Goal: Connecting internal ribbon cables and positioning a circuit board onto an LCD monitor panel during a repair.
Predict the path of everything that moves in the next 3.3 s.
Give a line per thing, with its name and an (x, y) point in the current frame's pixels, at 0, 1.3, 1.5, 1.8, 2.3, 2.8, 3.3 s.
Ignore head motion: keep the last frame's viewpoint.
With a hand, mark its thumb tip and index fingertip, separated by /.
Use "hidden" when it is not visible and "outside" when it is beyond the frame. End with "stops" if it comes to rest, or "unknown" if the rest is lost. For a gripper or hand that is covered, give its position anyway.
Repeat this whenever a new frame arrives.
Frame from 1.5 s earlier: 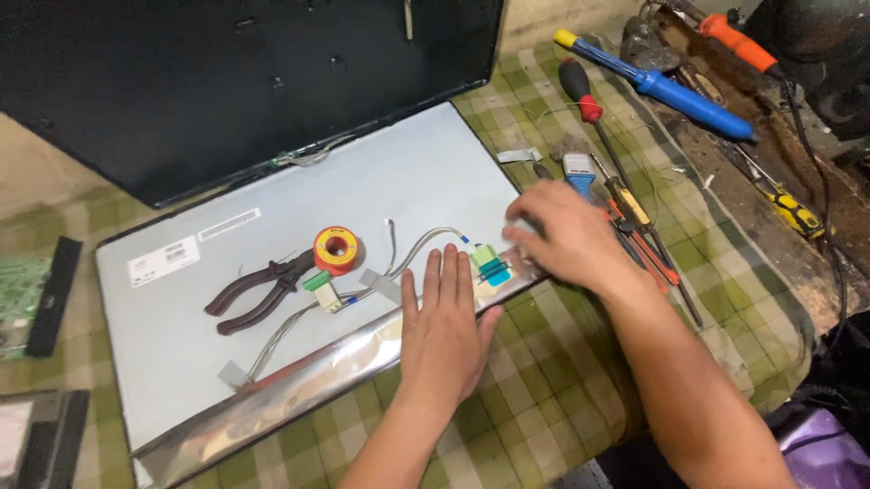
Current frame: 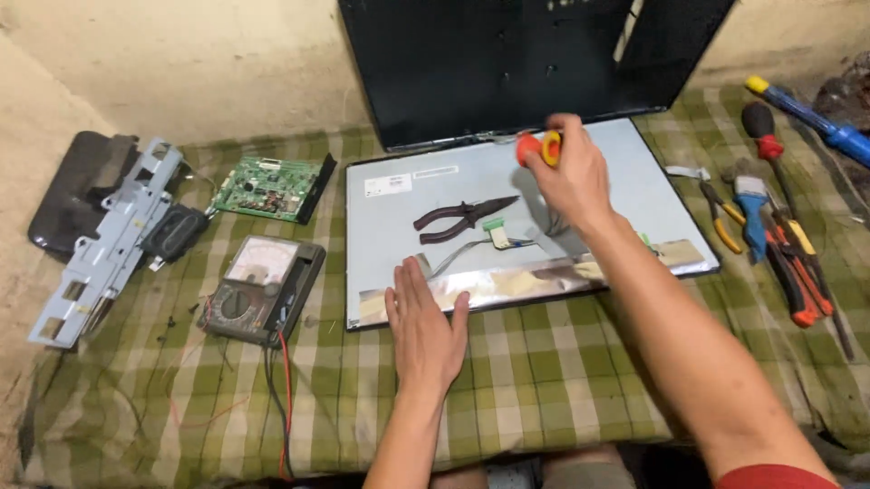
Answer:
orange solder wire spool: (540, 149) (703, 123) (701, 151) (724, 154) (764, 158) stops
dark-handled pliers: (465, 216) (643, 154) (666, 162) (703, 174) (772, 197) stops
left hand: (467, 291)/(414, 263) (460, 295)/(428, 262) (460, 294)/(428, 262) (458, 294)/(428, 262) (460, 293)/(429, 260) (460, 298)/(411, 266) (280, 346)/(260, 283)
right hand: (529, 156)/(550, 124) (671, 117)/(702, 119) (700, 163)/(713, 148) (706, 186)/(713, 131) (580, 170)/(571, 161) (703, 164)/(707, 166) (718, 202)/(716, 198)

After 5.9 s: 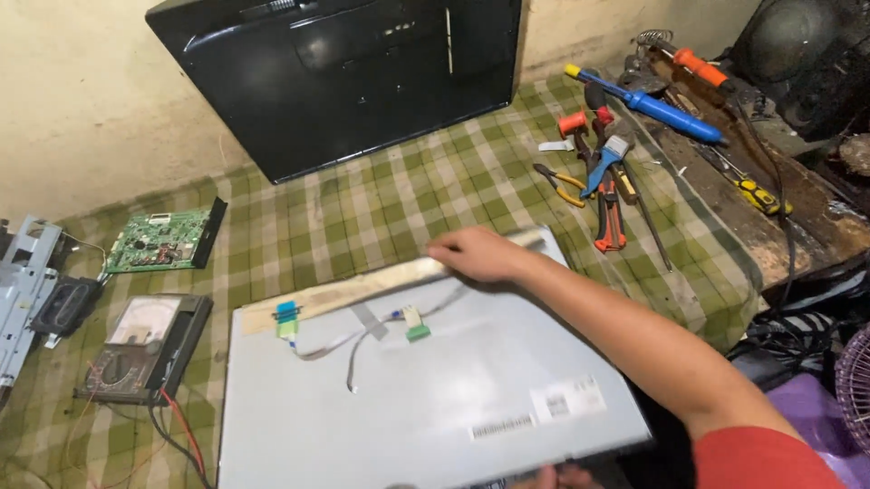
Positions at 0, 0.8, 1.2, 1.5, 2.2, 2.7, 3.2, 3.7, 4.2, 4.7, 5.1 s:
LCD monitor panel: (421, 374) (385, 270) stops
grey cable with white connector: hidden (370, 402) (370, 402) (370, 402) (325, 354) (311, 325) (374, 279) (353, 287) (343, 294) (341, 297) (341, 303)
left hand: (534, 450)/(551, 460) (491, 444)/(497, 424) (375, 446)/(355, 435) (357, 445)/(350, 438) (288, 364)/(283, 363) (286, 367)/(285, 362) (358, 228)/(349, 216) (356, 228)/(356, 223) (362, 235)/(365, 229) (365, 234)/(365, 231) (372, 240)/(382, 241)
right hand: (428, 250)/(430, 256) (432, 314)/(418, 272) (428, 402)/(418, 365) (419, 388)/(406, 339) (386, 387)/(369, 318) (344, 288)/(337, 288) (370, 243)/(363, 247) (373, 257)/(374, 252) (382, 239)/(379, 236) (377, 232)/(373, 227) (382, 228)/(377, 224)

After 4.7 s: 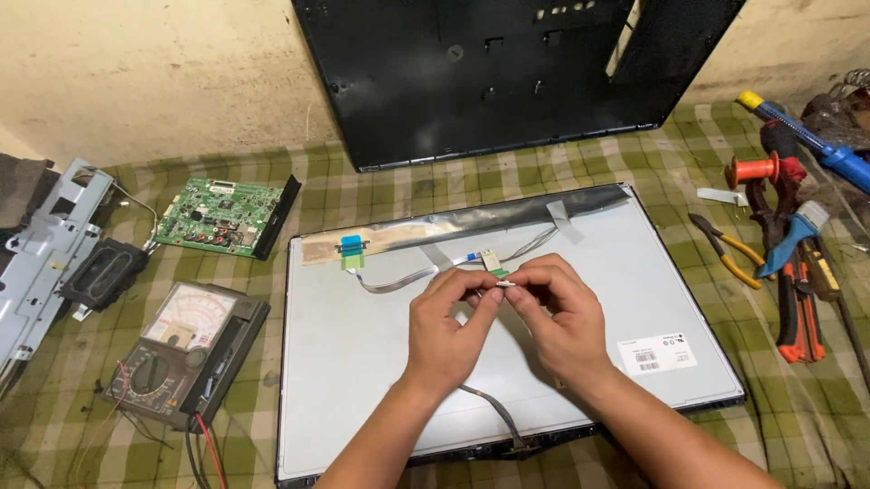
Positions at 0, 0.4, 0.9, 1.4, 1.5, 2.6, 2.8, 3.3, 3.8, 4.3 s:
grey cable with white connector: (465, 386) (458, 386) (485, 365) (476, 365) (476, 365) (492, 358) (507, 358) (497, 356) (509, 362) (490, 364)
left hand: (498, 290)/(500, 285) (498, 293)/(509, 297) (492, 284)/(496, 286) (477, 279)/(489, 287) (481, 280)/(491, 287) (478, 279)/(480, 276) (483, 281)/(482, 277) (483, 284)/(482, 283) (489, 285)/(490, 283) (470, 284)/(473, 277)
right hand: (510, 287)/(508, 279) (516, 281)/(511, 275) (512, 282)/(506, 284) (508, 281)/(500, 291) (510, 280)/(500, 290) (487, 303)/(493, 291) (493, 293)/(497, 287) (515, 288)/(509, 298) (508, 288)/(504, 295) (501, 291)/(499, 284)

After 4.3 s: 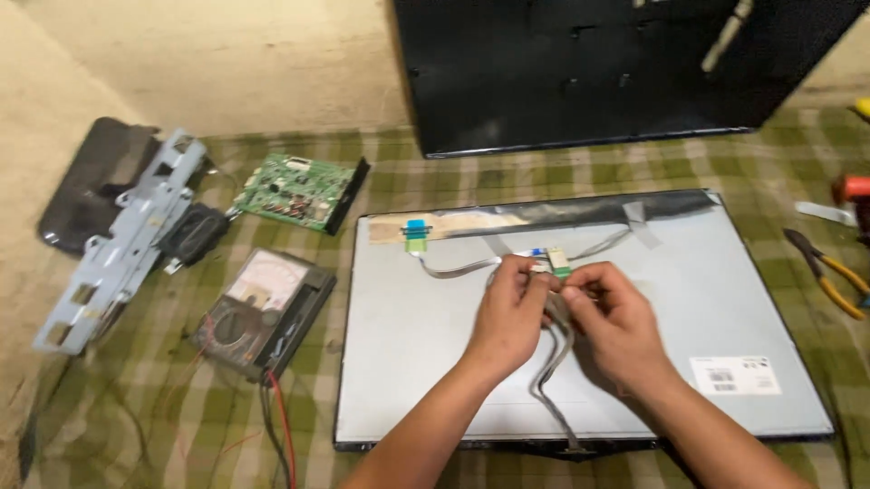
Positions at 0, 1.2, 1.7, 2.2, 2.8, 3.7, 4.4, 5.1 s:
grey cable with white connector: (555, 360) (541, 390) (540, 375) (550, 376) (546, 369) (561, 366) (563, 364) (568, 368)
blue-handled paintbrush: hidden outside (821, 178) (816, 230) (804, 213) (819, 232) (814, 224) (791, 232)
left hand: (539, 277)/(541, 271) (532, 263)/(531, 267) (528, 260)/(527, 265) (540, 272)/(540, 275) (541, 276)/(539, 274) (548, 274)/(545, 273) (551, 276)/(557, 279) (554, 281)/(570, 280)
right hand: (569, 288)/(568, 281) outside (824, 232)/(795, 173) (801, 221)/(795, 224) (774, 209)/(779, 198) (813, 214)/(809, 234) (770, 210)/(785, 209) (776, 227)/(768, 235)

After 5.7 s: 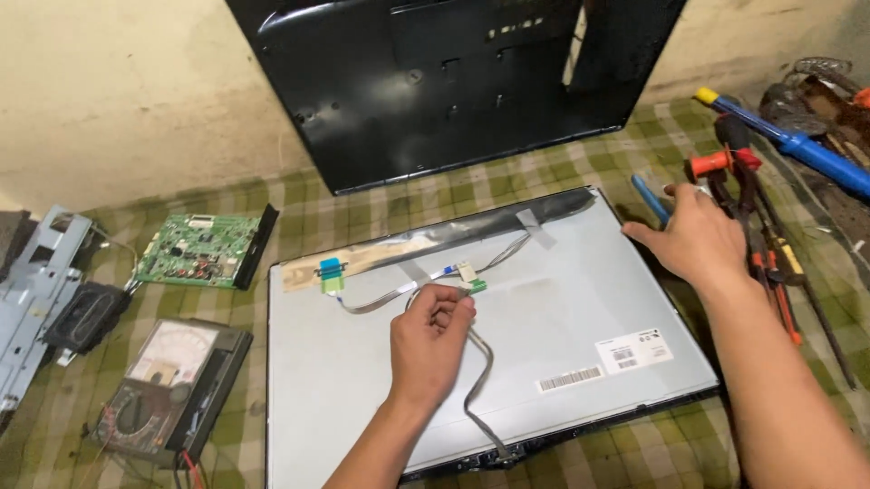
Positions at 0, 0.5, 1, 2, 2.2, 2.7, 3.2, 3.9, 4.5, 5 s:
grey cable with white connector: (478, 384) (473, 392) (486, 380) (435, 412) stops
blue-handled paintbrush: (655, 206) (687, 252) stops
green circuit board: (204, 250) (204, 250) (204, 250) (204, 250) (203, 245) (176, 215) (429, 196) (463, 224) (459, 230) (457, 232)
left hand: (469, 302)/(467, 305) (459, 307)/(459, 308) (466, 303)/(466, 303) (270, 264)/(261, 265) (253, 273)/(196, 263) (159, 233)/(164, 236) (340, 230)/(365, 226) (344, 259)/(379, 252) (347, 266)/(377, 248) (348, 267)/(374, 250)
right hand: (625, 226)/(673, 196) (528, 261)/(520, 232) (482, 277)/(477, 274) (481, 286)/(465, 277) (465, 303)/(454, 290) (465, 312)/(454, 289) (557, 218)/(530, 201) (529, 235)/(519, 231) stops

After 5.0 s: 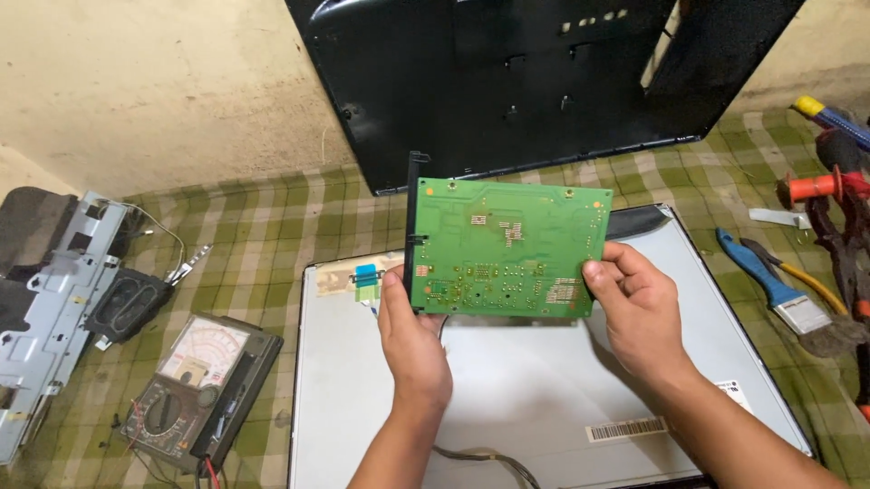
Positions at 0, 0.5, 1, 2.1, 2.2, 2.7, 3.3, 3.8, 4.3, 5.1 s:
green circuit board: (507, 249) (513, 247) (482, 277) (492, 269) (496, 270) (496, 271) (502, 271) (497, 295) (482, 288) (496, 290)
left hand: (387, 284)/(416, 264) (376, 281)/(392, 272) (458, 280)/(467, 268) (492, 301)/(433, 314) (491, 305)/(492, 305) (491, 301)/(478, 339) (512, 310)/(490, 271) (499, 319)/(483, 279) (483, 306)/(470, 277) (498, 324)/(504, 331)
right hand: (589, 266)/(577, 254) (597, 270)/(592, 255) (607, 275)/(617, 219) (600, 292)/(582, 275) (599, 296)/(581, 266) (592, 296)/(578, 274) (594, 283)/(581, 267) (656, 236)/(614, 222) outside (868, 365)/outside

